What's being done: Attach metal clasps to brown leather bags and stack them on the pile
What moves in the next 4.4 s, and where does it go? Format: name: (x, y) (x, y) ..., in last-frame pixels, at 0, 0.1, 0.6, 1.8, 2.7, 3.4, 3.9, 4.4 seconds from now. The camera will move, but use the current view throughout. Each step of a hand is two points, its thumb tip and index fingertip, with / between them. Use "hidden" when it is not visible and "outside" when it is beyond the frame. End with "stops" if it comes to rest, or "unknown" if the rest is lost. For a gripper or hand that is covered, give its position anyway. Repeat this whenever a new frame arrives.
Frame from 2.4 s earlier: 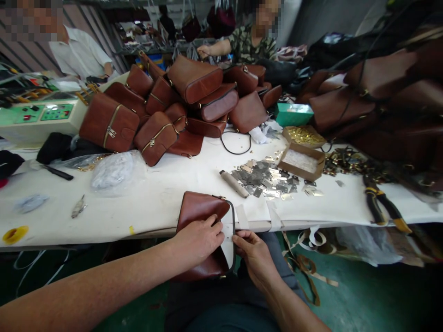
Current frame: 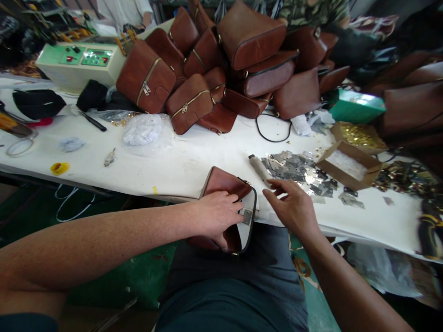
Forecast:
brown leather bag: (225, 210) (226, 210) (225, 208) (222, 208) (242, 261) (243, 212) (245, 216) (247, 221)
tape-wrapped hand tool: (260, 171) (260, 167) (274, 176) (260, 210) (264, 206) (244, 198) (255, 200) (270, 204)
left hand: (227, 251)/(241, 220) (227, 250)/(242, 219) (224, 256)/(238, 219) (220, 253)/(240, 219) (239, 233)/(235, 234) (245, 219)/(243, 215) unknown
right hand: (263, 189)/(264, 181) (259, 170)/(267, 159) (281, 167)/(276, 158) (251, 197)/(257, 216) (262, 225)/(259, 222) (253, 204)/(248, 207) unknown

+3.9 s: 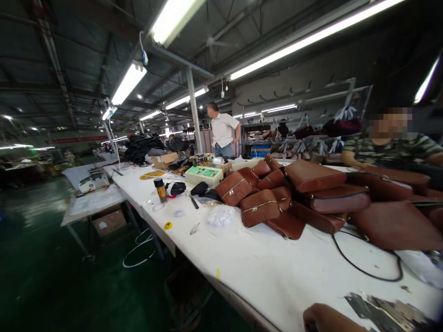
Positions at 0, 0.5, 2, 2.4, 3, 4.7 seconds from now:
tape-wrapped hand tool: outside outside outside outside outside (352, 328)

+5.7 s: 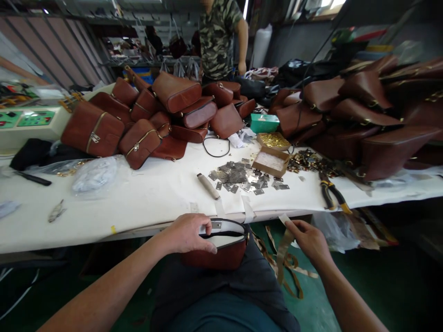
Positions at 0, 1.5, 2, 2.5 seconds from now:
brown leather bag: (216, 245) (216, 245) (230, 231) (210, 255)
left hand: (216, 253)/(207, 235) (220, 234)/(218, 228) (222, 235)/(223, 227) (217, 233)/(220, 232)
right hand: (286, 221)/(287, 226) (225, 228)/(224, 234) (229, 246)/(228, 250) (288, 224)/(285, 232)

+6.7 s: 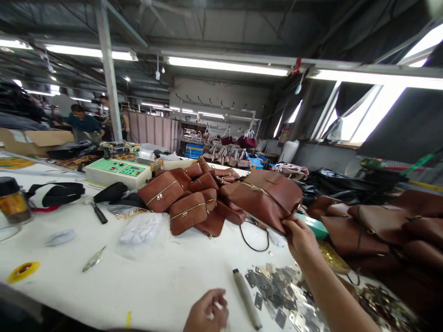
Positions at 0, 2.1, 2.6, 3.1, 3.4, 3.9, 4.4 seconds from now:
brown leather bag: (267, 198) (216, 302) stops
right hand: (284, 220)/(280, 220) outside outside outside outside outside outside

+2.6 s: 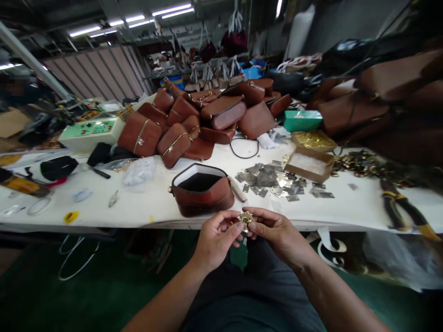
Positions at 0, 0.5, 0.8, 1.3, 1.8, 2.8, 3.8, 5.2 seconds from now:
gold metal clasp: (246, 219) (229, 223) (234, 222) (243, 228) (242, 232) (232, 223) (224, 228) (205, 201)
left hand: (244, 223)/(241, 215) (220, 224)/(221, 219) (240, 236)/(230, 233) (233, 233)/(239, 233) (231, 235)/(236, 236) (228, 230)/(233, 220) (215, 234)/(212, 208) (200, 194)/(212, 194)
right hand: (250, 225)/(243, 210) (235, 222)/(226, 215) (240, 221)/(232, 213) (249, 228)/(248, 224) (249, 228)/(247, 226) (234, 230)/(236, 227) (226, 231)/(228, 236) (206, 204)/(207, 207)

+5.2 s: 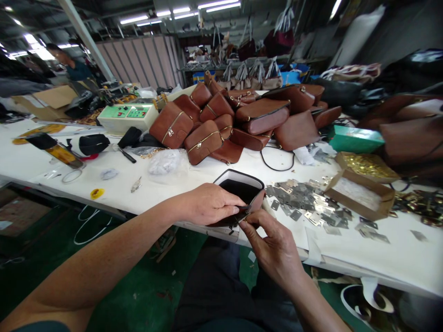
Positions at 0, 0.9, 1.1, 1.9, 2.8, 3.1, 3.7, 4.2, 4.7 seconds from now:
brown leather bag: (237, 198) (237, 199) (236, 200) (200, 243) (206, 282) (202, 275) (196, 276) (197, 276) (201, 247)
gold metal clasp: (243, 219) (238, 214) (238, 215) (213, 254) (219, 259) (214, 253) (191, 254) (190, 253) hidden
left hand: (238, 210)/(251, 212) (230, 218)/(237, 217) (234, 219)/(237, 212) (205, 246)/(215, 243) (216, 267)/(218, 243) (213, 263)/(219, 242) (191, 269)/(205, 243) (187, 270)/(204, 243) (191, 269)/(202, 252)
right hand: (243, 224)/(244, 227) (239, 218)/(241, 223) (242, 220)/(244, 220) (228, 249)/(230, 234) (228, 278)/(228, 270) (219, 264)/(214, 253) (197, 260)/(192, 253) (194, 259)/(189, 252) (197, 275)/(197, 271)

